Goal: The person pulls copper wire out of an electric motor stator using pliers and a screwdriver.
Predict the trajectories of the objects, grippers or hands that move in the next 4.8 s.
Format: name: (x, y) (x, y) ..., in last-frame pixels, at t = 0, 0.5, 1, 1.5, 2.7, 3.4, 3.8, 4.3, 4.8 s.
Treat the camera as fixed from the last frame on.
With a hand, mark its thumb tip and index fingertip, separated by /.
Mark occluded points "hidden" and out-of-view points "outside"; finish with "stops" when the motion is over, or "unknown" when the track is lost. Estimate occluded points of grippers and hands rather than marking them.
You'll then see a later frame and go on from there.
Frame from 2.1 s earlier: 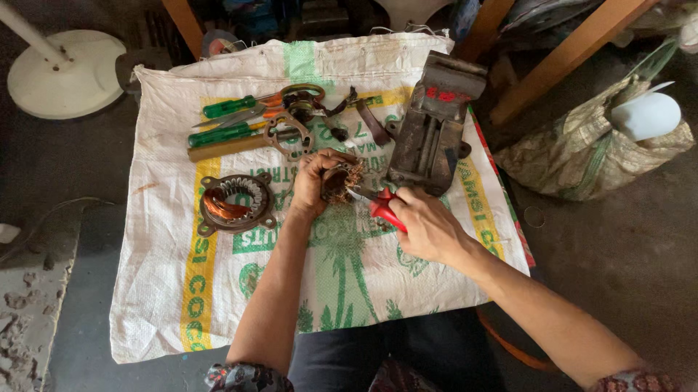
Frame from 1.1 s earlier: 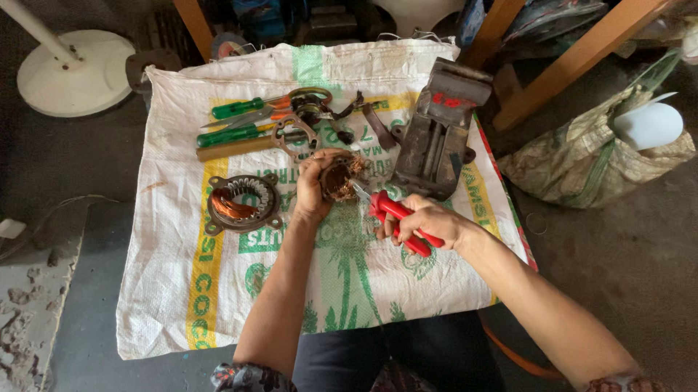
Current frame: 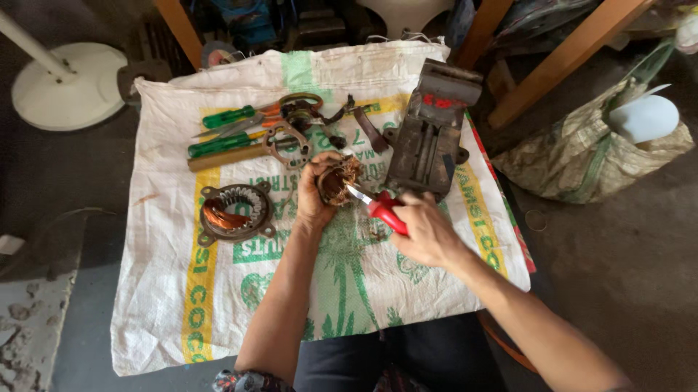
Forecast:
left hand: (322, 165)/(337, 156) (329, 165)/(343, 160) (328, 167)/(345, 163) (330, 172)/(345, 162) (330, 172)/(343, 166) (334, 171)/(347, 162) (332, 169)/(350, 163) (324, 167)/(342, 160) (321, 165)/(341, 158)
right hand: (396, 236)/(398, 228) (393, 234)/(391, 229) (394, 233)/(394, 232) (374, 229)/(401, 220) (371, 238)/(401, 226) (397, 239)/(402, 201) (399, 237)/(410, 238) (404, 237)/(397, 230) (396, 232)/(400, 227)

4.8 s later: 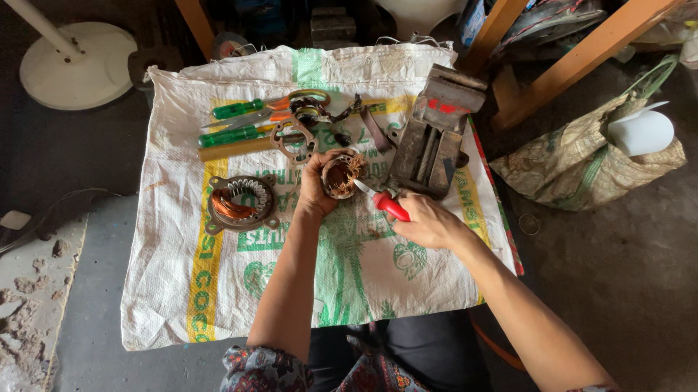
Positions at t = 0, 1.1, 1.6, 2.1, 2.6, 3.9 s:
left hand: (329, 155)/(348, 150) (337, 159)/(353, 156) (335, 158)/(352, 154) (332, 159)/(348, 152) (332, 159)/(348, 152) (333, 164)/(354, 164)
right hand: (398, 225)/(402, 220) (388, 227)/(402, 223) (385, 217)/(400, 198) (368, 236)/(398, 215) (366, 234)/(393, 216) (385, 243)/(403, 228)

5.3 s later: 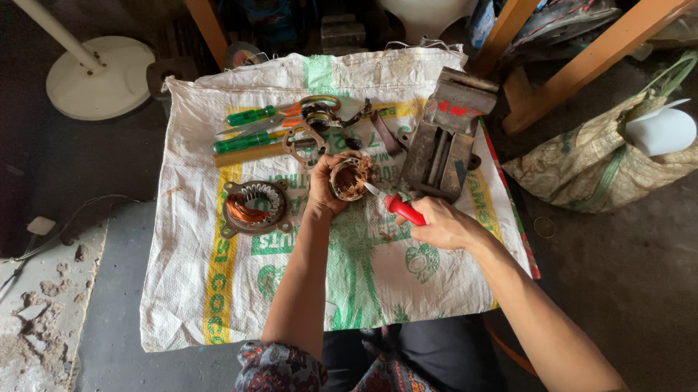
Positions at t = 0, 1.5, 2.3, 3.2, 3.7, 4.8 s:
right hand: (417, 234)/(398, 221) (409, 215)/(415, 206) (381, 239)/(414, 217) (389, 230)/(405, 216) (388, 239)/(410, 231) (395, 238)/(391, 230)

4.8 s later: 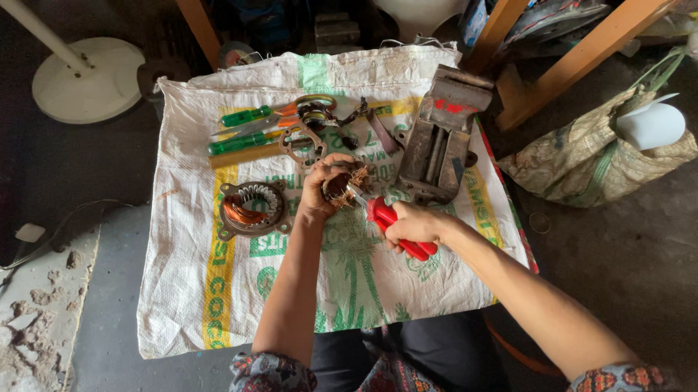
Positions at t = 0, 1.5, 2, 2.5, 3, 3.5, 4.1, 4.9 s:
small motor stator with frayed copper wire: (344, 186) (341, 180) (344, 178) (346, 178) (346, 179) (349, 179) (349, 136) (349, 136)
red-handled pliers: (382, 213) (384, 204) (384, 204) (379, 199) (381, 191) (382, 193) (366, 170) (370, 175)
left hand: (333, 171)/(348, 160) (330, 164)/(345, 154) (332, 166)/(345, 153) (333, 162)/(347, 152) (335, 158)/(347, 154) (335, 156)/(349, 152) (379, 181)/(373, 169) (403, 177)/(372, 186)
right hand: (391, 238)/(387, 230) (411, 233)/(410, 220) (411, 232)/(407, 223) (398, 224)/(403, 212) (395, 217)/(404, 212) (376, 211)/(392, 187) (371, 200)/(374, 193) (361, 207)/(363, 189)

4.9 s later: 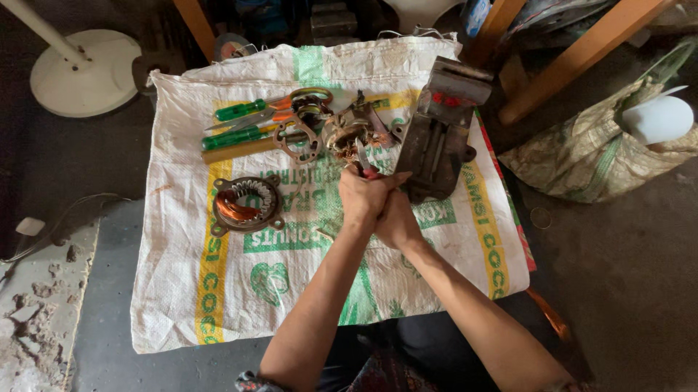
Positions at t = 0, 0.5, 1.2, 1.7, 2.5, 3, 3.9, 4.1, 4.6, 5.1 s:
small motor stator with frayed copper wire: (346, 133) (346, 133) (346, 133) (347, 167) (335, 160) (337, 163) stops
red-handled pliers: (370, 172) (370, 175) (366, 173) (370, 199) (381, 205) (378, 199) (376, 202) stops
left hand: (403, 174)/(372, 183) (395, 176)/(374, 186) (394, 168)/(368, 180) (333, 155)/(349, 141) (295, 136)/(343, 136) (303, 136)/(344, 138) (300, 135)/(344, 140) (302, 135)/(344, 140) (305, 136)/(345, 140) (316, 141)/(328, 133)
right hand: (361, 205)/(363, 187) (367, 208)/(370, 205) (366, 205)/(368, 205) (381, 227)/(383, 214) (399, 235)/(401, 226) (394, 228)/(399, 219) (393, 228)/(386, 223) (393, 228)/(386, 224) (394, 230)/(388, 227) (384, 234)/(382, 231)

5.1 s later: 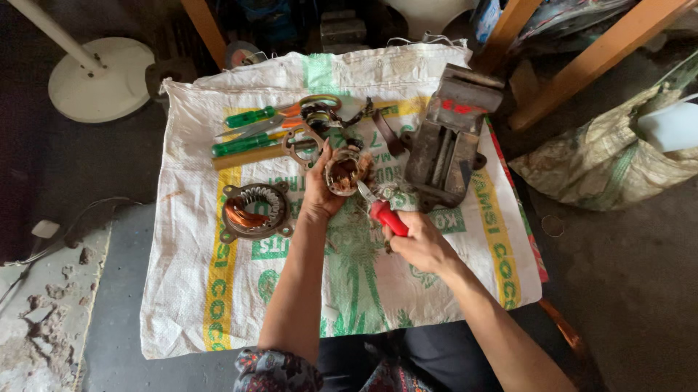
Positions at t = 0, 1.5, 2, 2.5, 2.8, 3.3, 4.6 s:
left hand: (323, 149)/(336, 140) (329, 150)/(345, 145) (332, 154)/(347, 147) (330, 149)/(348, 148) (328, 154)/(345, 147) (328, 153)/(347, 149) (326, 160)/(351, 151)
right hand: (393, 242)/(390, 239) (396, 229)/(398, 217) (395, 230)/(396, 212) (395, 229)/(393, 215) (397, 242)/(383, 228) (398, 240)/(387, 231) (370, 225)/(388, 221)

